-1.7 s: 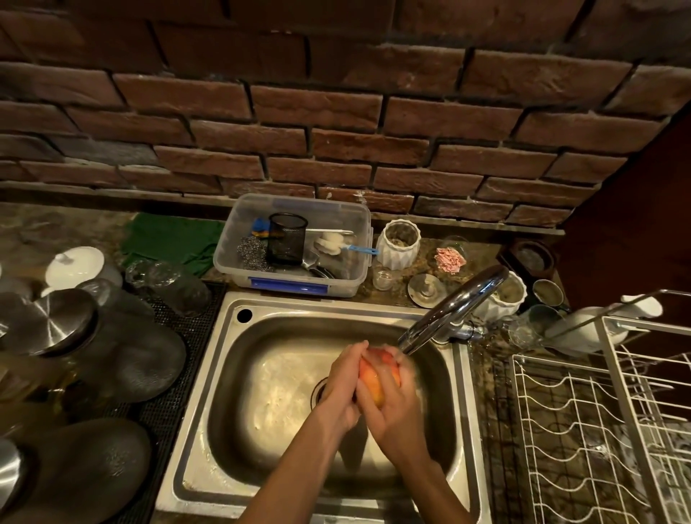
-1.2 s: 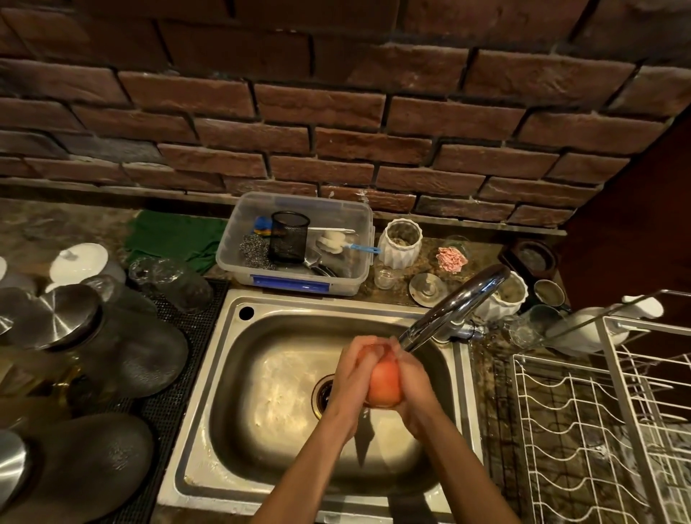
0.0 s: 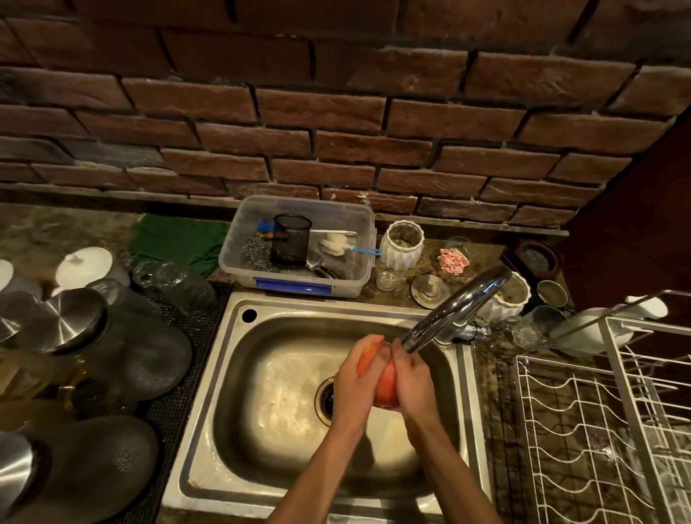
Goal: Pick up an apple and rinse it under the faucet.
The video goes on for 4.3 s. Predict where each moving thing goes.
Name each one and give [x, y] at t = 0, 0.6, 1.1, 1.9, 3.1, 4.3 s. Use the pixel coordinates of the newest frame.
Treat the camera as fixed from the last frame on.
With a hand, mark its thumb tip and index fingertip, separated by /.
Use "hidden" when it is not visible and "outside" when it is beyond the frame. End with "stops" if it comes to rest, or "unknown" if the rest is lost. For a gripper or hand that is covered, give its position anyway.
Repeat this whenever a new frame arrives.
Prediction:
left hand: [385, 345]/[385, 331] [391, 353]/[396, 344] [377, 335]/[392, 341] [384, 344]/[394, 337] [385, 340]/[398, 344] [351, 332]/[372, 335]
right hand: [396, 341]/[386, 346] [396, 349]/[393, 344] [379, 356]/[379, 346] [391, 343]/[388, 350] [395, 347]/[388, 345] [386, 357]/[383, 345]

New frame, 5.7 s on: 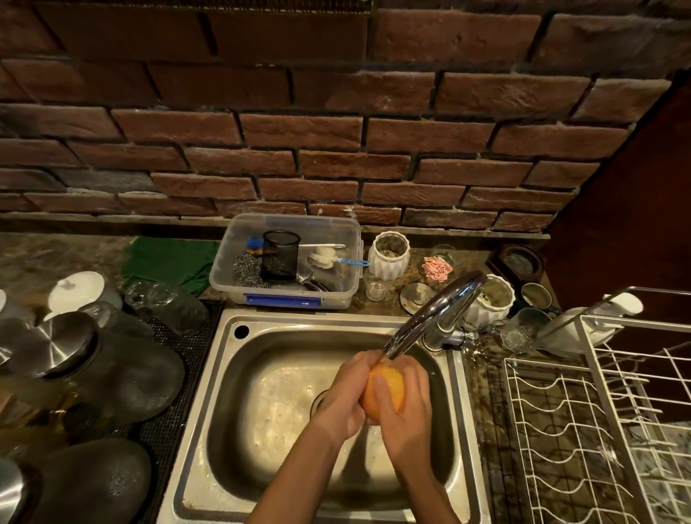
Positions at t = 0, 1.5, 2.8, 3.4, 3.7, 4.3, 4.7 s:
red and yellow apple: [382, 392] [376, 391] [376, 379] [388, 378] [375, 389] [378, 400] [372, 427]
left hand: [384, 354]/[391, 362] [363, 353]/[377, 350] [365, 356]/[373, 347] [385, 357]/[392, 342] [371, 357]/[383, 353] [375, 372]/[383, 367] [369, 399]/[377, 386]
right hand: [377, 375]/[384, 357] [377, 353]/[366, 363] [386, 356]/[378, 352] [399, 348]/[375, 350] [385, 360]/[378, 350] [387, 367]/[383, 355] [390, 393]/[368, 408]

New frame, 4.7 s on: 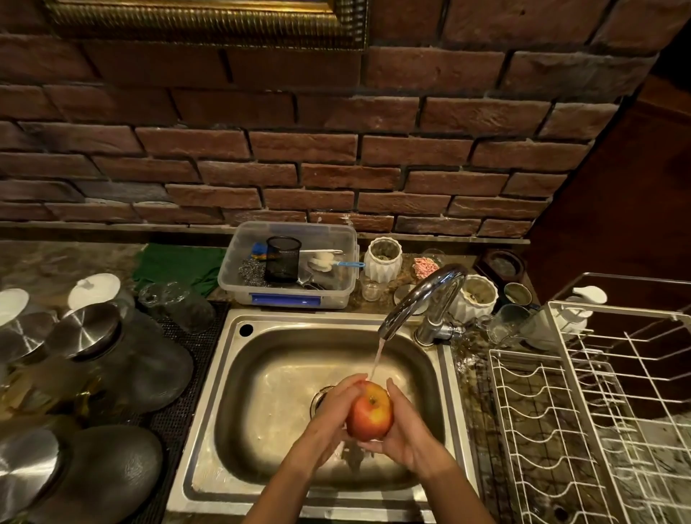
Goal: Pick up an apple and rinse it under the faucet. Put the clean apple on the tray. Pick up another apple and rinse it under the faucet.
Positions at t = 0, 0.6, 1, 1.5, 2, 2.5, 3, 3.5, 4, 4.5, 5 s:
red and yellow apple: [368, 412] [356, 469] outside outside outside outside outside outside hidden hidden hidden
red apple: hidden hidden outside outside outside outside outside [265, 506] [375, 391] [371, 364] [377, 372]
left hand: [365, 386]/[372, 375] [349, 435]/[358, 442] outside/[331, 491] outside outside outside outside [252, 508]/[261, 492] [371, 375]/[364, 353] [362, 333]/[380, 343] [378, 340]/[383, 336]
right hand: [384, 381]/[364, 397] [361, 434]/[364, 442] [355, 518]/[352, 498] outside outside outside outside [252, 519]/[267, 475] [386, 366]/[379, 353] [365, 349]/[369, 340] [381, 343]/[376, 341]

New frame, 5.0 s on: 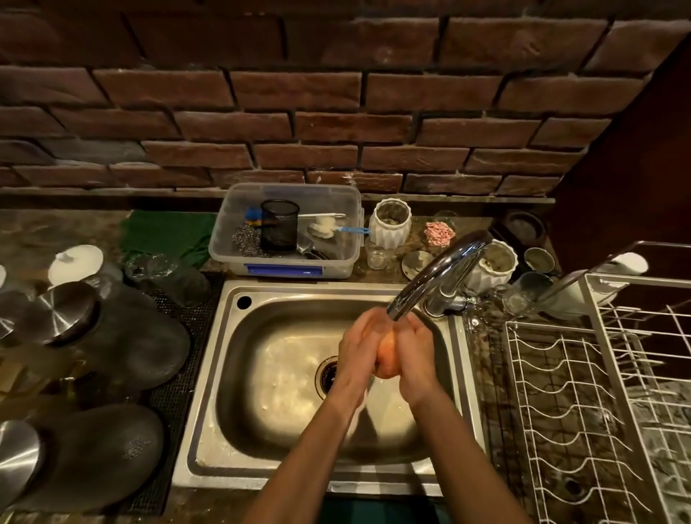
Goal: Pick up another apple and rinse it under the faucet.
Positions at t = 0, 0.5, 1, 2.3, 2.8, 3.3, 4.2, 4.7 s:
left hand: [387, 315]/[392, 310] [381, 320]/[394, 319] [382, 314]/[385, 308] [382, 325]/[379, 312] [373, 319]/[380, 321] [384, 319]/[383, 306] [380, 315]/[386, 312] [374, 328]/[376, 320]
right hand: [390, 318]/[384, 315] [404, 320]/[397, 317] [383, 320]/[383, 314] [379, 319]/[370, 323] [367, 328]/[370, 319] [381, 317]/[378, 317] [389, 320]/[381, 315] [382, 322]/[366, 332]

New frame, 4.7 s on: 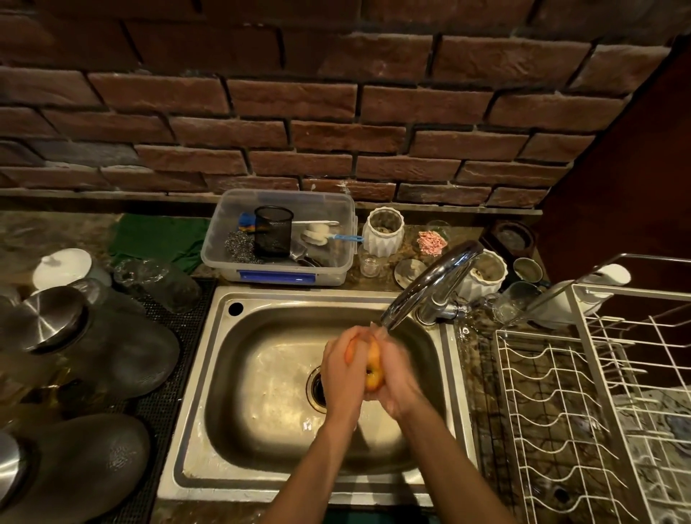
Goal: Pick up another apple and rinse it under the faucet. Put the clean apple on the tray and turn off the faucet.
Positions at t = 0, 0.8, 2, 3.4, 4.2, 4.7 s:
red apple: [367, 362] [371, 361] [369, 418] outside outside outside
left hand: [366, 335]/[368, 326] [368, 327]/[374, 322] [380, 397]/[375, 404] outside [367, 464]/[350, 420] [357, 396]/[321, 346]
right hand: [374, 329]/[358, 339] [376, 325]/[370, 323] [377, 386]/[372, 398] outside [476, 440]/[473, 411] [454, 335]/[495, 300]

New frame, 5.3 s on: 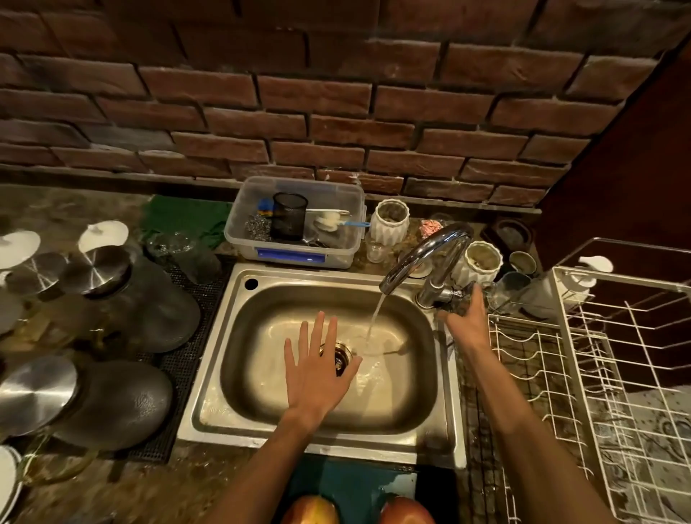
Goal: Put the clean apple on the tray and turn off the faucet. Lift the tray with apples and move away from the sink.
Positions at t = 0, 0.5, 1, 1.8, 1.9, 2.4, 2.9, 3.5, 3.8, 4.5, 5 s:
red and yellow apple: [310, 513] [310, 513] [310, 513] [310, 513] [310, 513] [311, 514] [305, 495] [306, 433] [309, 409] [309, 399] [308, 399]
red apple: [405, 514] [405, 514] [405, 514] [405, 514] [405, 514] [405, 512] [404, 497] [399, 431] [394, 408] [386, 400] [393, 402]
dark green tray: [367, 495] [367, 495] [367, 495] [363, 496] [363, 497] [360, 494] [357, 482] [356, 442] [356, 428] [354, 429] [354, 418]
left hand: [358, 356]/[330, 315] [351, 358]/[327, 320] [330, 400]/[321, 371] outside/[280, 477] outside/[287, 487] outside/[283, 485] outside/[278, 460] [303, 445]/[282, 419] [309, 408]/[294, 406] [312, 388]/[299, 395] [307, 410]/[291, 394]
right hand: [435, 314]/[474, 281] [425, 318]/[455, 295] [428, 376]/[441, 350] outside/[440, 490] outside/[440, 492] outside/[439, 497] outside/[427, 486] [393, 438]/[413, 425] [389, 403]/[405, 403] [378, 387]/[387, 399] [389, 406]/[408, 397]

